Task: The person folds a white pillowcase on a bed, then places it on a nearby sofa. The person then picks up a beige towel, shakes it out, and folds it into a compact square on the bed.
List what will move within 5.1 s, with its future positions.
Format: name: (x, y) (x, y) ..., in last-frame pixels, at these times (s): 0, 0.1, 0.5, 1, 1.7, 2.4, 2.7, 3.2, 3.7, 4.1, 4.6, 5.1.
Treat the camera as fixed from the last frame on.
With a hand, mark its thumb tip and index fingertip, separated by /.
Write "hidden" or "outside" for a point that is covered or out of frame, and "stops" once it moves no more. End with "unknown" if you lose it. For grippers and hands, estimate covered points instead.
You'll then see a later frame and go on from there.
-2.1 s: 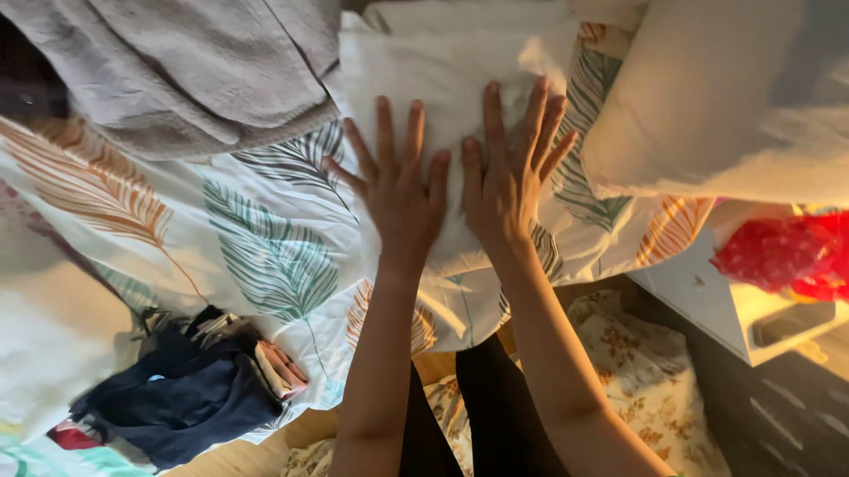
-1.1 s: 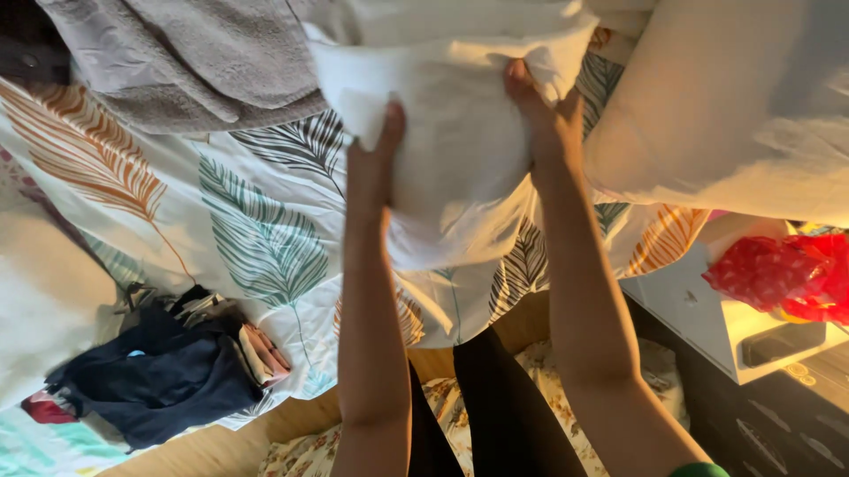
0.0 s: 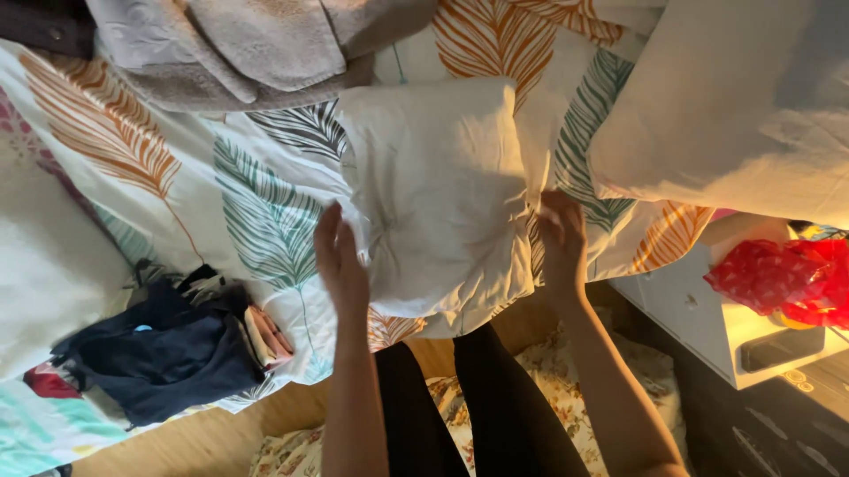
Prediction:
white pillowcase: (438, 192) (438, 192) (449, 177) (438, 179) (447, 186) (447, 205) (531, 297) outside outside outside outside outside
left hand: (351, 232)/(343, 208) (361, 197)/(339, 176) (384, 156)/(398, 173) (385, 241)/(367, 238) (380, 255)/(371, 250) (427, 265)/(418, 236) (490, 349)/(471, 286) outside outside outside outside outside
right hand: (536, 223)/(533, 205) (537, 193)/(544, 170) (516, 173)/(515, 170) (506, 229)/(523, 216) (529, 242)/(533, 231) (513, 255)/(505, 251) (649, 449)/(583, 376) outside outside outside outside outside

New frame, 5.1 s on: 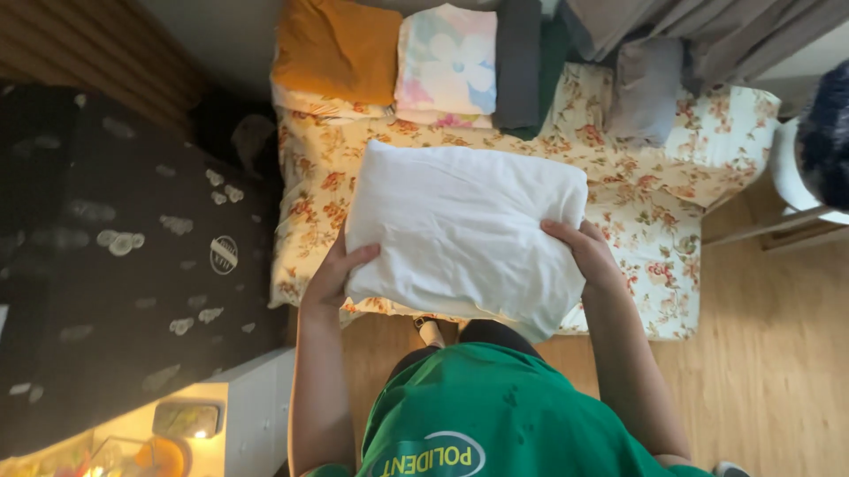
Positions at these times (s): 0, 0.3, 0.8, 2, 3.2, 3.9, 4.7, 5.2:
white pillowcase: (467, 232) (478, 209) (472, 176) (404, 73) outside outside stops
left hand: (375, 251)/(366, 209) (399, 194)/(381, 176) (420, 168)/(395, 149) (348, 68)/(327, 54) outside outside (343, 139)/(317, 119) (349, 158)/(325, 137)
right hand: (547, 225)/(547, 217) (549, 193)/(546, 186) (523, 165)/(534, 149) (448, 65)/(459, 53) outside outside (361, 80)/(378, 45) (368, 172)/(357, 139)

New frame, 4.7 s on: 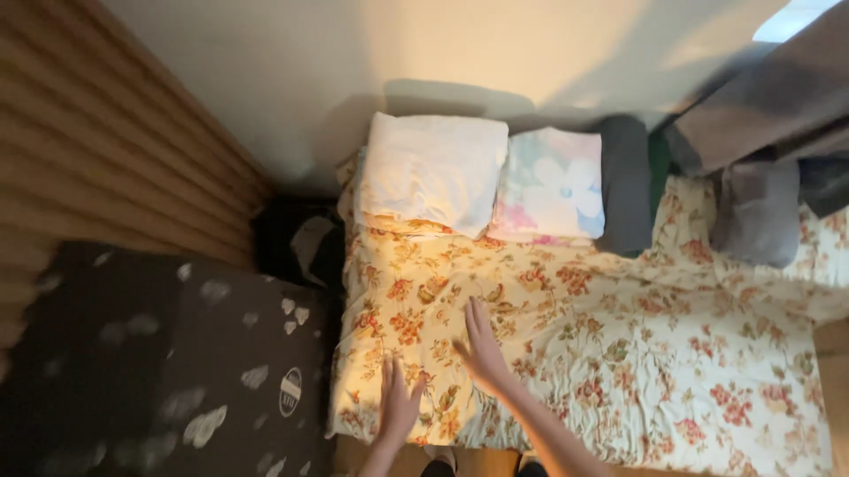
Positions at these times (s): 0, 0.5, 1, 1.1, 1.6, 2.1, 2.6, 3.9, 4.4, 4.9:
left hand: (422, 382)/(392, 354) (447, 468)/(417, 434) outside outside outside outside outside outside unknown
right hand: (451, 341)/(469, 300) outside/(459, 452) outside outside outside outside outside outside outside unknown

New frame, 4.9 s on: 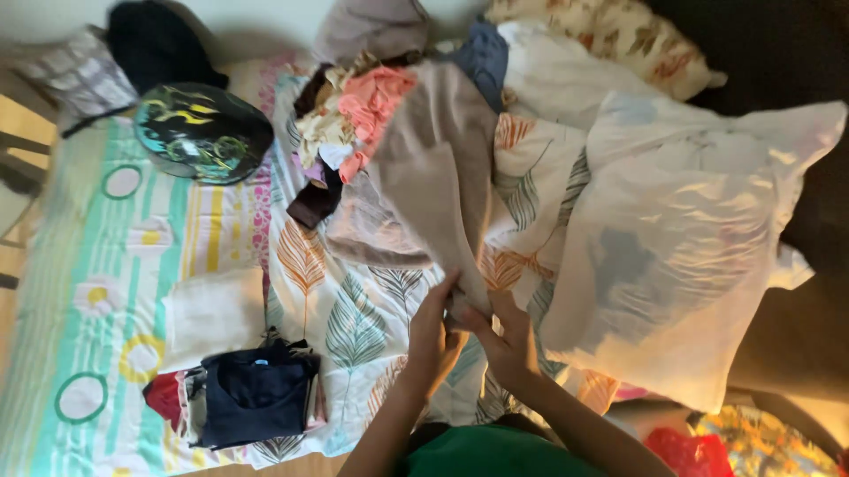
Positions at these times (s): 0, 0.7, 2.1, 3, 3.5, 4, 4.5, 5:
beige towel: (431, 179) (430, 361) (424, 471) (468, 442) (450, 396) (455, 414) (480, 432) (454, 392)
left hand: (471, 309)/(453, 268) (411, 441)/(410, 413) (448, 399)/(419, 355) (461, 395)/(433, 360) (408, 353)/(379, 333) (449, 374)/(424, 334) (500, 411)/(436, 338) (423, 344)/(419, 323)
right hand: (468, 309)/(470, 300) (473, 351)/(471, 342) (488, 411)/(499, 350) (513, 348)/(495, 337) (482, 340)/(495, 345) (507, 362)/(490, 323) (511, 328)/(495, 320) (475, 409)/(481, 329)

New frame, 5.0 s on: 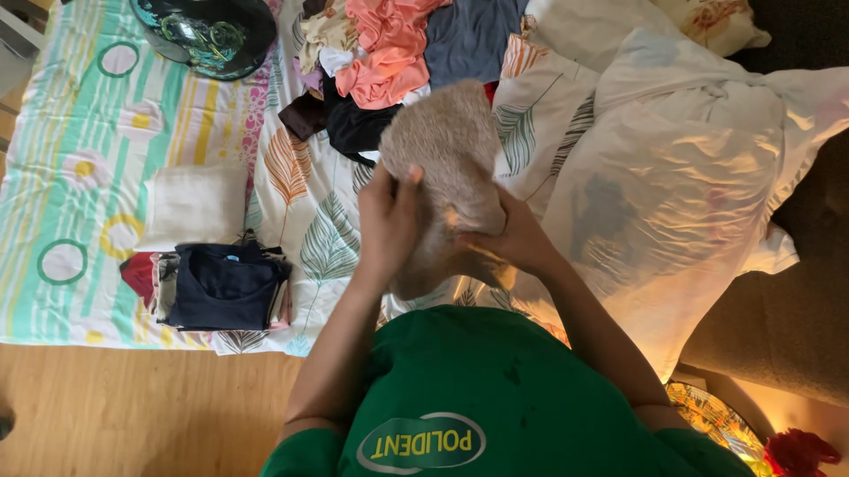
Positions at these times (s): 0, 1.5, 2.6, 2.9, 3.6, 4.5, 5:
beige towel: (448, 179) (473, 210) (460, 204) (462, 199) (440, 224) (421, 203) (406, 216)
left hand: (420, 168)/(418, 152) (376, 182)/(369, 183) (460, 200)/(452, 188) (449, 203)/(444, 197) (463, 212)/(455, 221) (464, 207)/(458, 190) (465, 209)/(458, 198)
right hand: (459, 245)/(475, 175) (594, 143)/(602, 130) (486, 192)/(492, 185) (490, 187)/(506, 145) (486, 202)/(492, 173) (498, 222)/(500, 217) (467, 243)/(485, 216)

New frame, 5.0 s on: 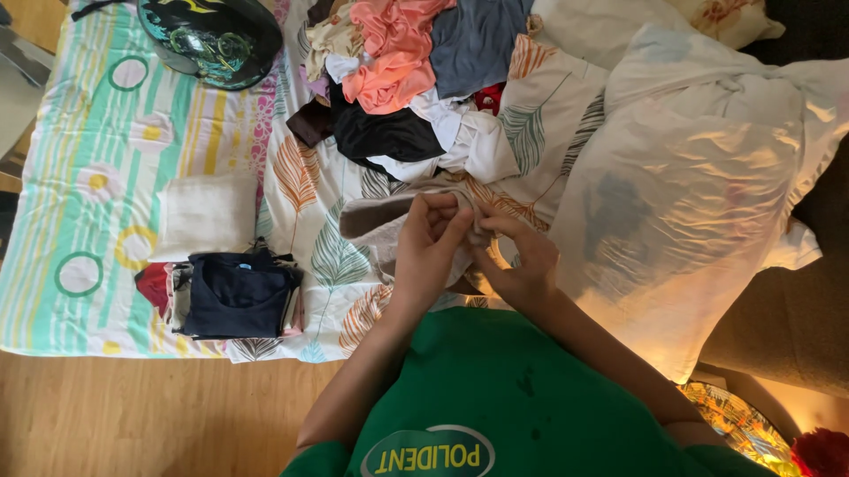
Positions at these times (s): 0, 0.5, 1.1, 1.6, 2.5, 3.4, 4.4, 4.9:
beige towel: (405, 223) (487, 234) (496, 203) (420, 196) (548, 186) (397, 149) (451, 243) (403, 237)
left hand: (464, 214)/(457, 203) (459, 224)/(458, 189) (355, 183)/(341, 167) (305, 154)/(279, 150) (471, 238)/(471, 190) (319, 113)/(313, 102) (519, 206)/(495, 177) (378, 217)/(349, 207)
right hand: (467, 249)/(484, 221) (562, 212)/(569, 195) (693, 155)/(703, 154) (547, 204)/(557, 181) (567, 215)/(586, 130) (487, 233)/(478, 191) (470, 265)/(482, 211) (436, 258)/(438, 230)

